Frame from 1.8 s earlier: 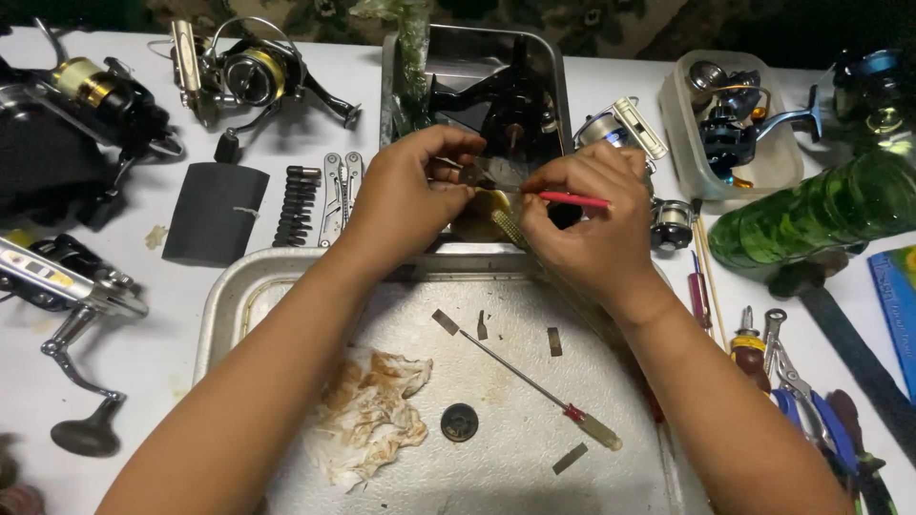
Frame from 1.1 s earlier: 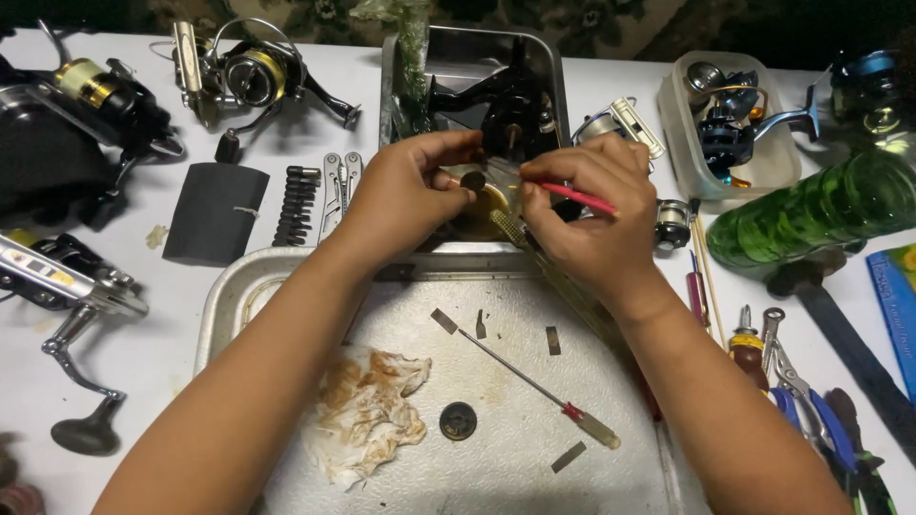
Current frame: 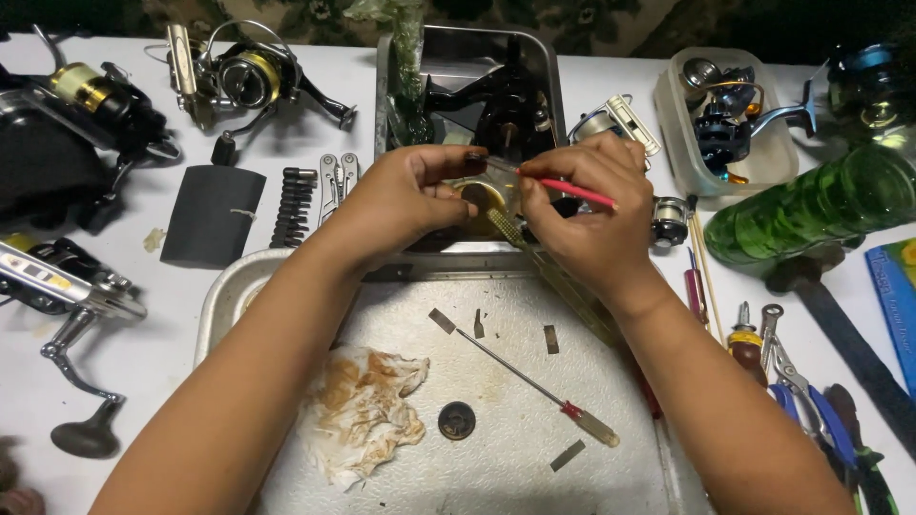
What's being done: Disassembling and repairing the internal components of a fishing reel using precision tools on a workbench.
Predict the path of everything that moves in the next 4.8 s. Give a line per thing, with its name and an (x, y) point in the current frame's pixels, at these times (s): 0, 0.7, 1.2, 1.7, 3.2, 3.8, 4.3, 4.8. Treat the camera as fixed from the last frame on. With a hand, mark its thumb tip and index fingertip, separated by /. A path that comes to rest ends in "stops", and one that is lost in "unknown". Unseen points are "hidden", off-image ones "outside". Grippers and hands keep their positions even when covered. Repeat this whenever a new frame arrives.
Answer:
left hand: (472, 223)/(482, 157) (466, 222)/(476, 165) (469, 227)/(480, 175) stops
right hand: (524, 177)/(526, 174) (527, 178)/(530, 173) (539, 179)/(542, 175) (516, 189)/(516, 184) (538, 185)/(538, 181) (550, 173)/(551, 170) (534, 182)/(535, 178) (524, 189)/(524, 186)

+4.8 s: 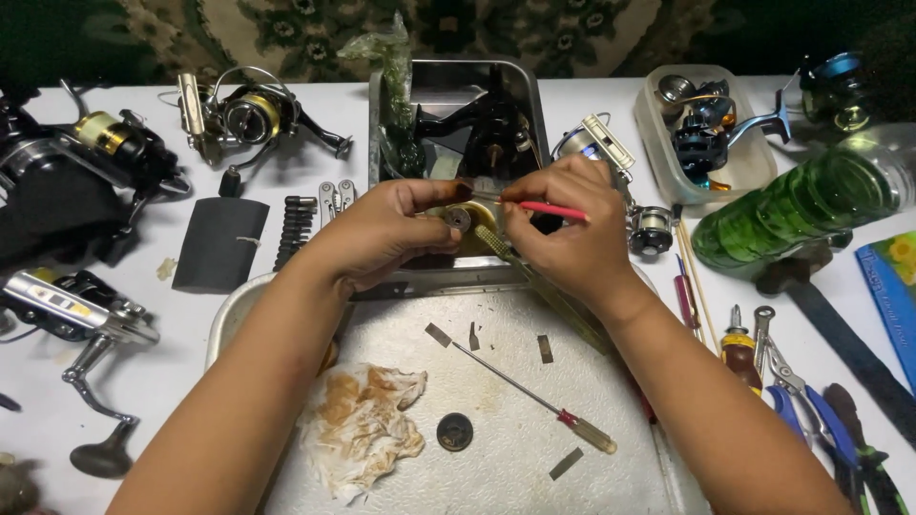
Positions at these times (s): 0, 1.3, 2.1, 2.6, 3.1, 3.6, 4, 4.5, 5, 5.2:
small red-handled paintbrush: (527, 205) (520, 202) (551, 197) (536, 200) (535, 203) (534, 196) (527, 206) (537, 199) (524, 208) (524, 212)
small round metal washer: (457, 220) (453, 218) (454, 217) (445, 214) stops
left hand: (459, 238)/(472, 191) (455, 239)/(460, 181) (450, 236)/(471, 145) (437, 231)/(464, 144) (435, 230)/(466, 142) (432, 230)/(467, 144) (435, 234)/(463, 139) (436, 229)/(460, 135) stops
right hand: (507, 204)/(506, 201) (506, 204)/(510, 198) (538, 195)/(537, 194) (518, 197)/(517, 196) (522, 201)/(521, 201) (517, 196)/(511, 187) (510, 205)/(511, 202) (524, 196)/(522, 196) (505, 204)/(505, 203) (507, 209)/(503, 207)

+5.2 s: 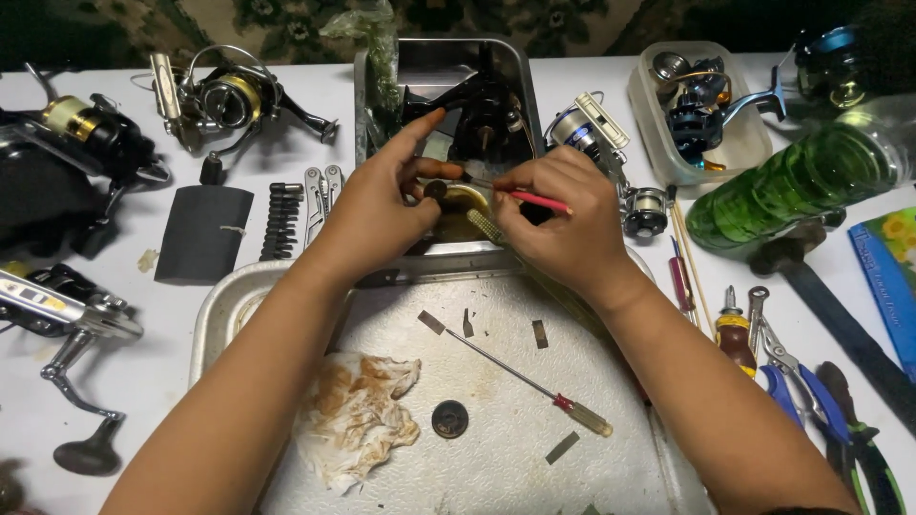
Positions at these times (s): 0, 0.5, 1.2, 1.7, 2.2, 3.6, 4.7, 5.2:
small red-handled paintbrush: (517, 193) (510, 204) (522, 201) (523, 195) (510, 206) (516, 190) (509, 189) (550, 166)
small round metal washer: (435, 190) (437, 188) (452, 176) (447, 177) (444, 179) (451, 176) (438, 181) (438, 179)
left hand: (431, 211)/(444, 115) (433, 211)/(440, 119) (448, 184)/(452, 160) (443, 190)/(449, 160) (441, 194)/(444, 161) (448, 194)/(448, 165) (437, 197)/(451, 152) (433, 188)/(448, 135)
right hand: (499, 190)/(495, 188) (495, 203)/(492, 198) (503, 196)/(502, 196) (504, 190)/(502, 190) (491, 204)/(489, 203) (502, 187)/(503, 188) (494, 185)/(493, 186) (524, 171)/(525, 164)

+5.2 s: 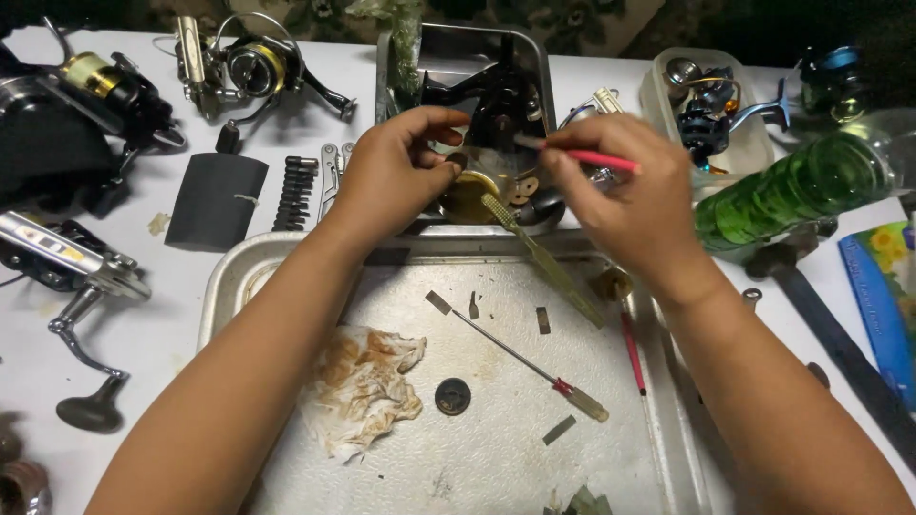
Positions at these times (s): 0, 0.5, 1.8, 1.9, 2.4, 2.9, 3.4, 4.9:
small red-handled paintbrush: (570, 153) (541, 170) (527, 175) (521, 180) stops
small round metal washer: (457, 162) (452, 151) (448, 152) (448, 153) (446, 150) (461, 149) (484, 147) (462, 218)
small sandpaper strip: (438, 302) (438, 302) (438, 302) (438, 302) (438, 302) (438, 302) (438, 302) (487, 228)
left hand: (451, 170)/(469, 119) (451, 166)/(460, 127) (448, 166)/(456, 133) (448, 165)/(456, 131) (447, 164)/(454, 124) (458, 155)/(465, 133) (481, 159)/(485, 143) (456, 228)/(460, 199)
right hand: (545, 155)/(546, 149) (526, 176)/(532, 160) (565, 180)/(556, 165) (566, 178)/(557, 164) (586, 172)/(576, 157) (551, 176)/(542, 167) (468, 292)/(456, 278) (497, 232)/(499, 214)

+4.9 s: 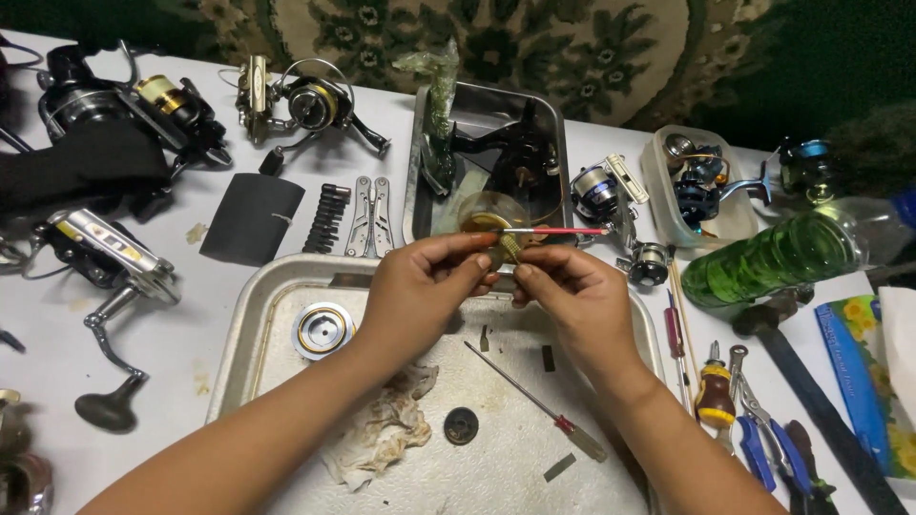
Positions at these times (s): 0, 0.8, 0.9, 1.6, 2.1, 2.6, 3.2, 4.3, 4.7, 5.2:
small round metal washer: (492, 255) (491, 259) (491, 261) (492, 272) (489, 273) (489, 276) (494, 287) (500, 291) stops
small sandpaper strip: (507, 266) (502, 268) (502, 270) (504, 269) (504, 269) (500, 271) (503, 283) (507, 284) stops
left hand: (487, 264)/(490, 238) (485, 271)/(487, 244) (484, 270)/(487, 242) (486, 287)/(485, 263) (483, 286)/(485, 254) (487, 294)/(491, 263) (490, 302)/(490, 248) (494, 303)/(500, 290) stops
right hand: (519, 271)/(522, 255) (509, 277)/(515, 246) (510, 284)/(516, 252) (518, 282)/(515, 267) (509, 293)/(511, 278) (508, 296)/(508, 271) (509, 292)/(503, 283) (513, 288)/(508, 297) stops

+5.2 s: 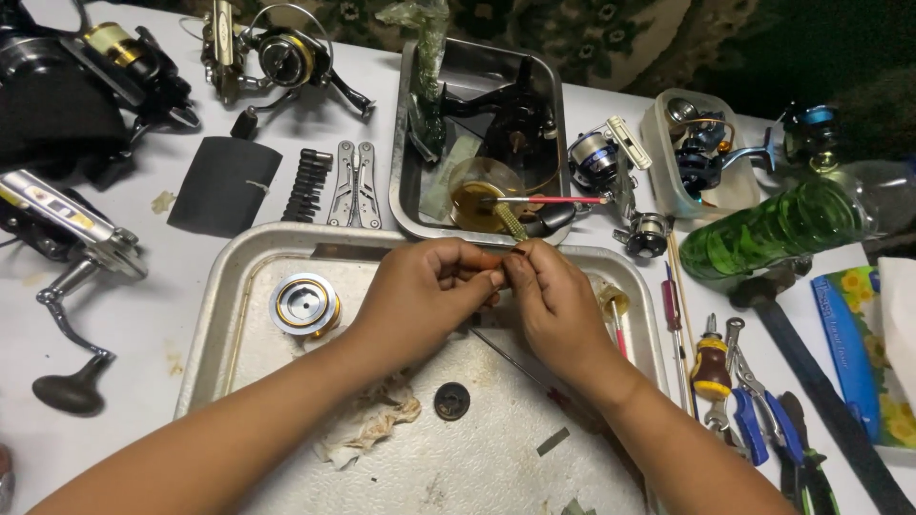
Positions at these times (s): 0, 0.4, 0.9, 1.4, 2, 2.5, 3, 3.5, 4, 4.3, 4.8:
small round metal washer: (499, 269) (493, 261) stops
small sandpaper strip: (505, 259) (501, 257) (503, 255) (502, 252) (499, 252) (499, 250) (497, 251) (499, 254) (500, 253) (499, 241) (499, 254)
left hand: (496, 279)/(500, 263) (485, 269)/(489, 255) (487, 269)/(494, 254) (479, 263)/(481, 247) (479, 262)/(484, 247) (477, 262)/(484, 247) (480, 264)/(485, 250) (489, 267)/(492, 236) (481, 263)/(486, 246) (483, 261)/(482, 236) (485, 272)/(485, 253)
right hand: (515, 258)/(506, 273) (508, 261)/(500, 271) (510, 258)/(502, 273) (522, 251)/(511, 241) (496, 269)/(495, 261) (496, 262)/(491, 261) (491, 261)/(485, 256) (484, 270)/(484, 264) (493, 276)/(514, 234) (482, 270)/(480, 258) (501, 264)/(492, 264)

